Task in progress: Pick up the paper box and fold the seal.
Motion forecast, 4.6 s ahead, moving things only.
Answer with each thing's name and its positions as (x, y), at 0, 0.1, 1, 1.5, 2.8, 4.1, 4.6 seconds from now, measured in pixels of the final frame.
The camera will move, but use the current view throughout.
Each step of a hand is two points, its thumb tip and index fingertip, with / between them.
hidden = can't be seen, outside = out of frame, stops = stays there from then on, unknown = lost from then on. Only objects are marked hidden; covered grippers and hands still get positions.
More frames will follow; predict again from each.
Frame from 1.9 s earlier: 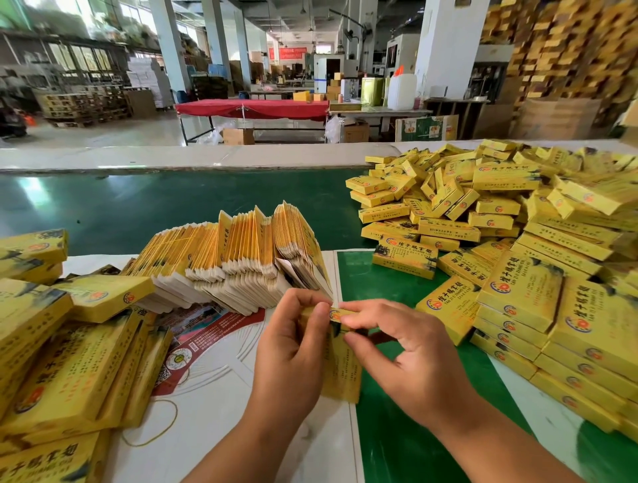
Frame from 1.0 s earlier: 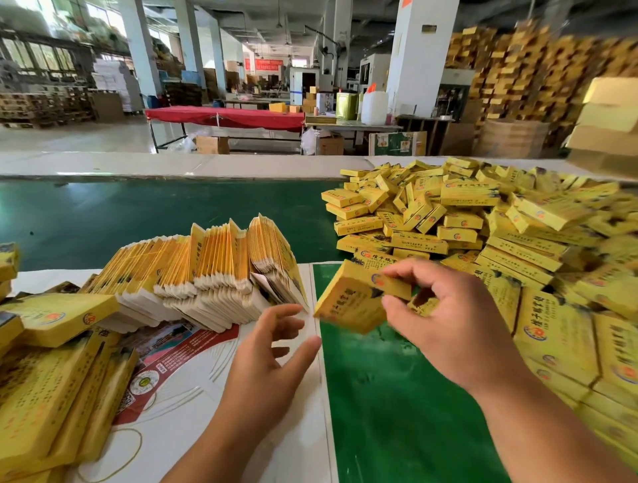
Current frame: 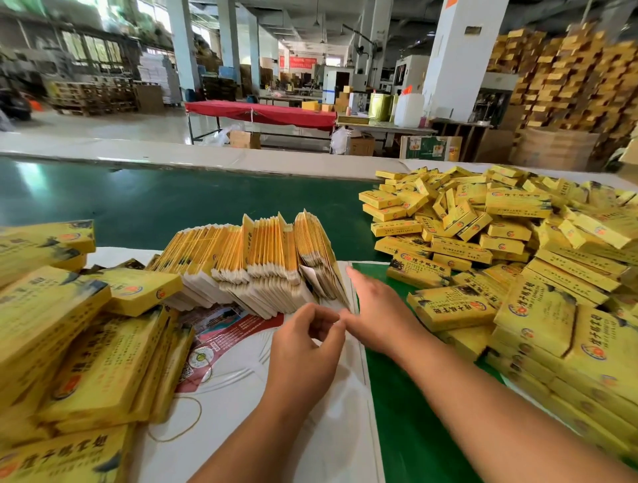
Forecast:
yellow printed paper box: hidden hidden (351, 255) (314, 318) (368, 343) (387, 338) (385, 366)
left hand: (342, 318)/(343, 318) (337, 318)/(341, 318) (331, 315)/(335, 318) (276, 274)/(351, 288) (396, 386)/(360, 309) (416, 357)/(400, 348) (386, 335)/(387, 345)
right hand: (338, 308)/(345, 268) (333, 302)/(336, 269) (380, 274)/(386, 288) (339, 379)/(342, 356) (369, 367)/(370, 361) (403, 350)/(408, 274) (387, 330)/(386, 318)

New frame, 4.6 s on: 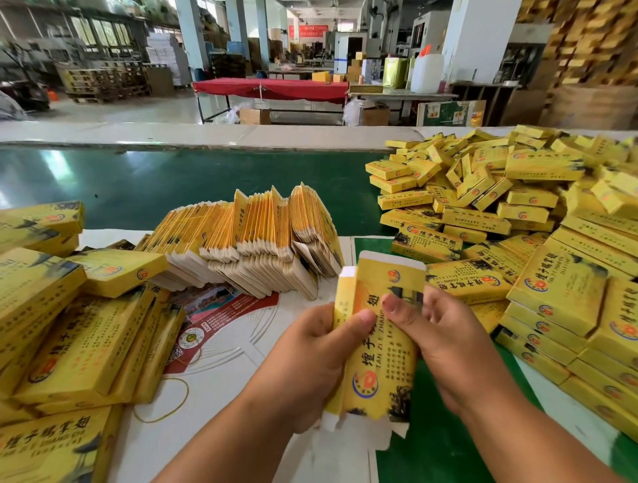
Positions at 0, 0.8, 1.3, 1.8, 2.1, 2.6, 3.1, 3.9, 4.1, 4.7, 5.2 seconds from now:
yellow printed paper box: (377, 349) (371, 352) (385, 349) (358, 316) (352, 341) (350, 368) (364, 358) (368, 368) (365, 374) (353, 387) (356, 375)
left hand: (376, 316)/(381, 325) (340, 287)/(372, 307) (355, 294)/(372, 314) (349, 290)/(373, 285) (368, 316)/(390, 296) (335, 286)/(381, 285) (376, 326)/(354, 275) (358, 313)/(344, 261) (353, 316)/(350, 281) (354, 307)/(346, 312) (385, 327)/(356, 286)
right hand: (377, 310)/(380, 296) (395, 295)/(378, 327) (414, 281)/(392, 304) (382, 301)/(361, 295) (385, 303)/(384, 273) (394, 319)/(382, 309) (386, 310)/(387, 312) (390, 313)/(397, 276) (386, 319)/(382, 282) (383, 318)/(378, 315) (374, 311)/(379, 323)

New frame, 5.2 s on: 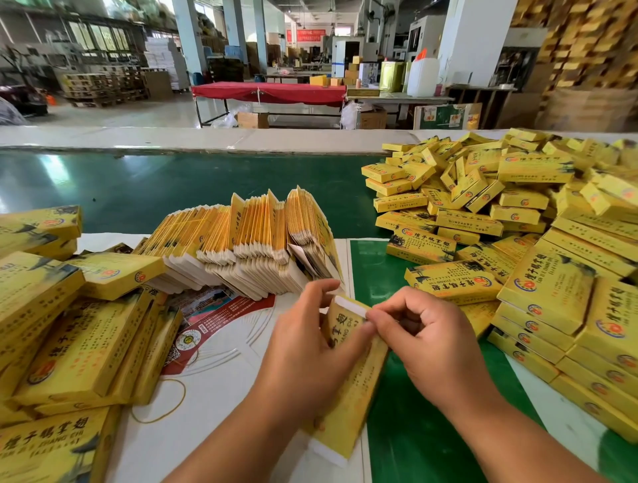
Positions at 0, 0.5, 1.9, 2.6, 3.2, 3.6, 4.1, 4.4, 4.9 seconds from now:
yellow printed paper box: (349, 373) (364, 325) (367, 307) (358, 323) (359, 325) (356, 327) stops
left hand: (377, 326)/(350, 287) (385, 364)/(352, 278) (348, 304)/(348, 289) (340, 310)/(333, 276) (340, 305)/(338, 273) (344, 305)/(347, 303) (341, 305)/(337, 248) (345, 303)/(349, 294) (344, 302)/(342, 281)
right hand: (367, 311)/(372, 323) (387, 297)/(387, 313) (397, 289)/(374, 306) (375, 316)/(395, 281) (376, 316)/(379, 313) (372, 316)/(378, 317) (380, 306)/(387, 251) (379, 312)/(373, 295) (377, 303)/(376, 297)

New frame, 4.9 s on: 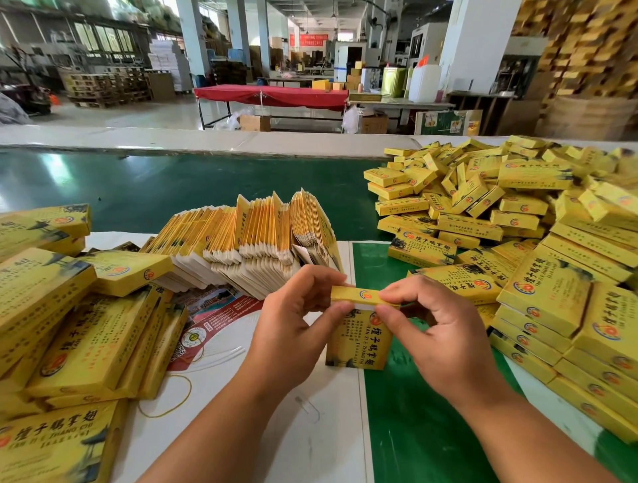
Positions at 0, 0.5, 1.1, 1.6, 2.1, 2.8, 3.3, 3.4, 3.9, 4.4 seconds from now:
yellow printed paper box: (359, 331) (358, 316) (372, 323) (359, 354) (354, 361) (369, 328) (379, 315) (383, 305) hidden hidden
left hand: (348, 303)/(347, 282) (395, 340)/(355, 295) (408, 349)/(370, 259) (348, 287)/(366, 297) (340, 306)/(363, 302) (353, 316)/(364, 313) (359, 329)/(359, 316) (358, 323)/(363, 303) (360, 324)/(360, 322) (336, 301)/(336, 306)
right hand: (380, 304)/(379, 298) (372, 289)/(374, 292) (388, 290)/(388, 304) (376, 305)/(377, 310) (375, 326)/(367, 317) (390, 312)/(389, 300) (404, 304)/(393, 280) (408, 301)/(388, 281) (500, 221)/(491, 220) (372, 246)/(379, 230)

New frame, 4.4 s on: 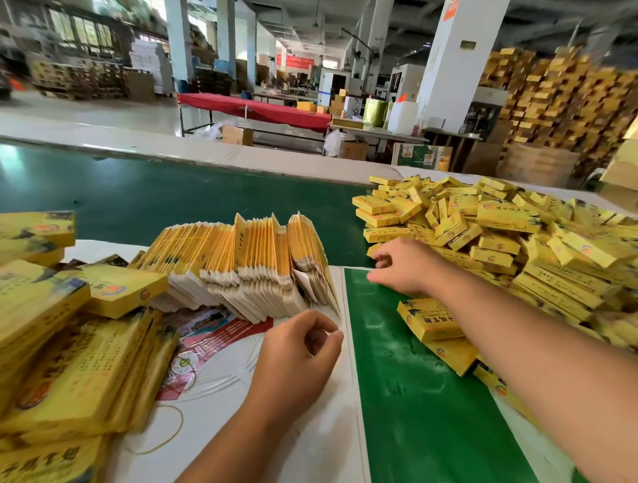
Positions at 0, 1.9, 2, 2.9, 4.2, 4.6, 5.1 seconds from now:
yellow printed paper box: hidden hidden (328, 372) (355, 388) (358, 367) (358, 386) (376, 355)
right hand: (369, 275)/(374, 259) (405, 315)/(387, 285) (381, 333)/(374, 291) (394, 337)/(383, 348) (383, 323)/(364, 339) (386, 323)/(353, 341) (407, 311)/(379, 336)

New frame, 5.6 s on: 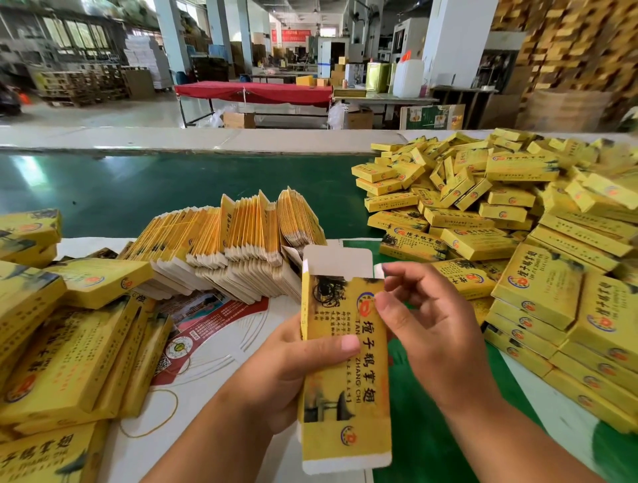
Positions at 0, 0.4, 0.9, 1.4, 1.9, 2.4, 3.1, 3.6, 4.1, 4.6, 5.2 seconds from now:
yellow printed paper box: (344, 359) (360, 370) (377, 382) (370, 376) (349, 371) (351, 381) (353, 339) (353, 322) (346, 325) (336, 321) (365, 304)
left hand: (370, 348)/(388, 319) (376, 356)/(381, 317) (371, 343)/(363, 303) (362, 319)/(352, 305) (343, 316)/(338, 296) (337, 299)/(340, 305) (404, 357)/(349, 299) (384, 359)/(347, 287) (376, 349)/(332, 273) (363, 340)/(317, 271) (349, 314)/(349, 289)
right hand: (376, 296)/(377, 273) (396, 288)/(404, 330) (405, 273)/(402, 327) (383, 301)/(384, 316) (364, 312)/(358, 289) (362, 315)/(355, 300) (370, 291)/(369, 302) (374, 291)/(377, 313) (365, 305)/(349, 283) (353, 317)/(337, 277) (384, 304)/(365, 316)

